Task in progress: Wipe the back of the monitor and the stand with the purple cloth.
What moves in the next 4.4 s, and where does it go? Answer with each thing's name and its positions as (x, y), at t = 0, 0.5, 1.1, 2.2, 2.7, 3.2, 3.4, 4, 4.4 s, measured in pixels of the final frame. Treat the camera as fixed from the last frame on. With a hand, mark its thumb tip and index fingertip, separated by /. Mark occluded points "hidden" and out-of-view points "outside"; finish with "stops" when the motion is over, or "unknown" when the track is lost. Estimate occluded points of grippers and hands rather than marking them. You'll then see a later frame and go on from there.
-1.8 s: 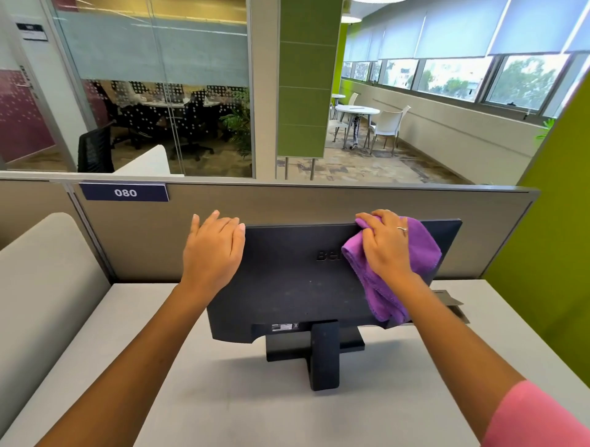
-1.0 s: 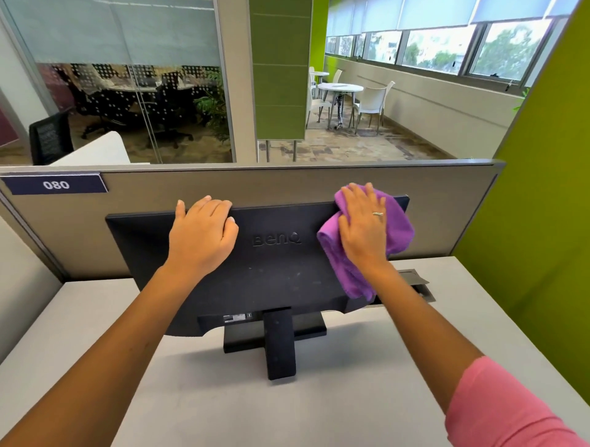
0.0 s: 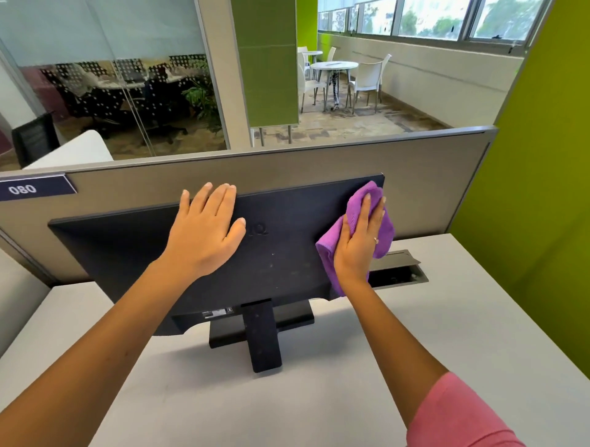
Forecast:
purple cloth: (355, 236) (360, 219) (363, 219) (347, 266) (319, 304) (331, 272) (317, 244) (304, 293) (292, 294)
left hand: (240, 218)/(232, 188) (284, 202)/(279, 186) (281, 208)/(279, 186) (279, 212)/(279, 185) (276, 213)/(277, 185) (267, 207)/(277, 180) (247, 208)/(260, 181) (188, 224)/(202, 194) (189, 225)/(201, 193)
right hand: (345, 214)/(372, 192) (335, 212)/(355, 187) (340, 201)/(361, 180) (337, 245)/(363, 237) (349, 277)/(348, 286) (328, 243)/(350, 239) (276, 228)/(293, 204) (282, 276)/(319, 266) (290, 274)/(303, 262)

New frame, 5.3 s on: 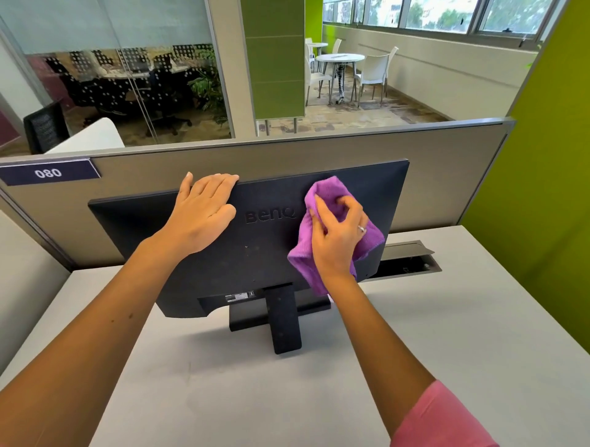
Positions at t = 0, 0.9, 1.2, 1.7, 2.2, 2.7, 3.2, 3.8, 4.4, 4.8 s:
purple cloth: (332, 234) (341, 287) (317, 259) (303, 306) (251, 274) (273, 305) (254, 303) (217, 274) (247, 300) (208, 294)
left hand: (224, 204)/(234, 176) (221, 205)/(233, 177) (221, 205)/(232, 177) (210, 207)/(224, 177) (101, 206)/(109, 191) (100, 210)/(110, 192) (96, 212)/(109, 191) (84, 227)/(109, 216) (94, 257)/(131, 259) (98, 259)/(134, 262)
right hand: (314, 210)/(314, 195) (342, 268)/(342, 261) (313, 235)/(315, 219) (304, 281)/(302, 277) (244, 254)/(243, 243) (281, 276)/(284, 265) (237, 287)/(240, 280) (205, 252)/(208, 233) (230, 274)/(231, 269) (175, 289)/(178, 278)

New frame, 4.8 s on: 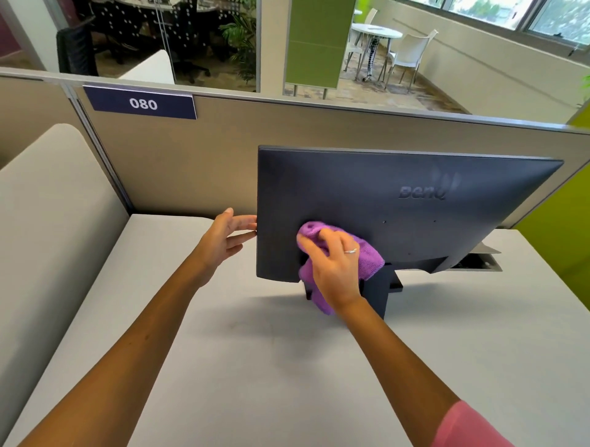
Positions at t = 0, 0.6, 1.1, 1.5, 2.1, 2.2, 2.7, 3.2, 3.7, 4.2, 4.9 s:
purple cloth: (336, 264) (320, 232) (325, 201) (310, 239) (316, 244) (318, 225) (306, 254) (309, 278) (352, 285) (336, 279) (376, 311)
left hand: (230, 210)/(260, 219) (231, 221)/(260, 233) (230, 218)/(259, 232) (231, 210)/(260, 225) (232, 209)/(259, 228) (233, 209)/(259, 228) (233, 207)/(258, 228) (237, 215)/(258, 228) (242, 220)/(259, 226) (292, 167)/(280, 124) (343, 173)/(341, 143)
right hand: (302, 254)/(301, 242) (324, 193)/(324, 181) (281, 206)/(296, 161) (287, 244)/(266, 223) (294, 245)/(272, 227) (295, 219)/(279, 199) (290, 262)/(268, 249) (292, 288)/(267, 276) (341, 315)/(320, 278) (323, 297)/(307, 267) (379, 295)/(386, 276)

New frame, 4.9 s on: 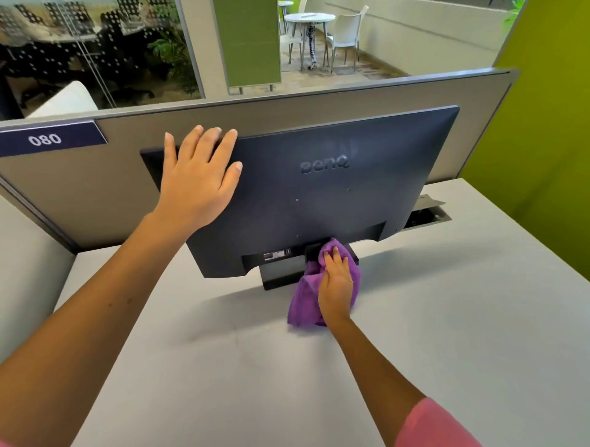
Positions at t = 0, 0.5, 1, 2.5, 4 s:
purple cloth: (324, 286) (304, 324) (261, 281) (329, 278) (343, 270)
left hand: (233, 162)/(228, 133) (218, 168)/(211, 133) (218, 172)/(211, 136) (215, 166)/(214, 138) (342, 151)/(323, 119)
right hand: (324, 270)/(328, 251) (301, 293)/(308, 287) (286, 255)/(291, 252) (310, 267)/(311, 258) (351, 240)/(350, 234)

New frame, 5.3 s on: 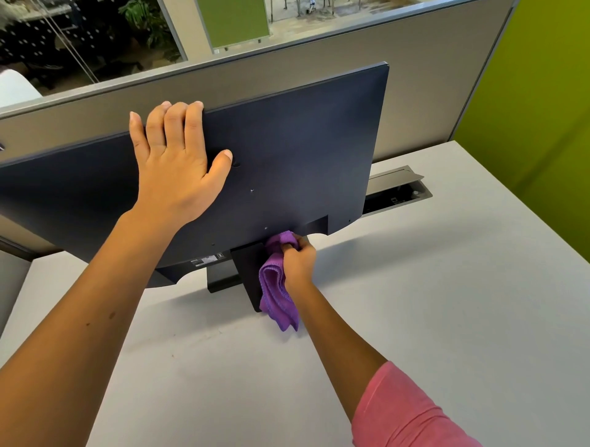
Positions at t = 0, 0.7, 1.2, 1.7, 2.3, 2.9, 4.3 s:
purple cloth: (279, 280) (308, 263) (309, 263) (300, 266) (309, 265) (298, 276) (333, 269)
left hand: (222, 149)/(196, 105) (221, 149)/(196, 105) (223, 149)/(196, 105) (221, 149)/(195, 105) (221, 149)/(195, 105) (219, 148)/(196, 105) (225, 319)/(222, 304)
right hand: (288, 240)/(285, 238) (328, 235)/(329, 228) (313, 231)/(314, 226) (277, 264)/(262, 256) (304, 232)/(304, 227) (282, 253)/(277, 242) (309, 285)/(308, 257)

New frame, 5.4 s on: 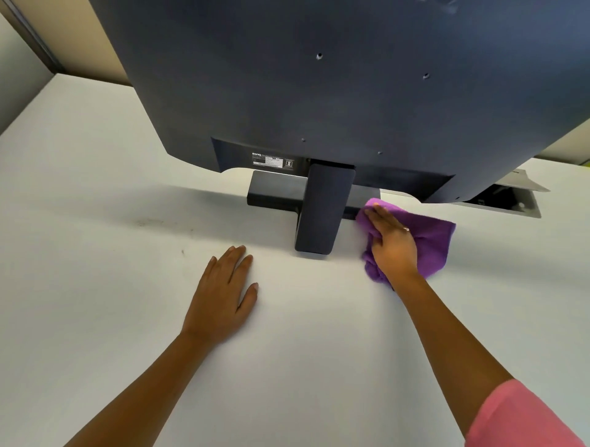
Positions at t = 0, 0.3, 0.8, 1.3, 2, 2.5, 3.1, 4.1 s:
purple cloth: (404, 241) (380, 240) (407, 245) (402, 245) (391, 221) (387, 222) (396, 279) (281, 224)
left hand: (254, 283)/(246, 259) (253, 283)/(246, 258) (254, 281)/(246, 258) (253, 283)/(246, 258) (255, 284)/(246, 258) (254, 284)/(246, 260) (252, 285)/(245, 260) (188, 301)/(193, 275)
right hand: (377, 229)/(374, 204) (349, 236)/(339, 210) (381, 216)/(383, 207) (360, 231)/(379, 207) (357, 197)/(367, 189) (356, 197)/(363, 193) (376, 241)/(378, 233) (257, 207)/(264, 177)

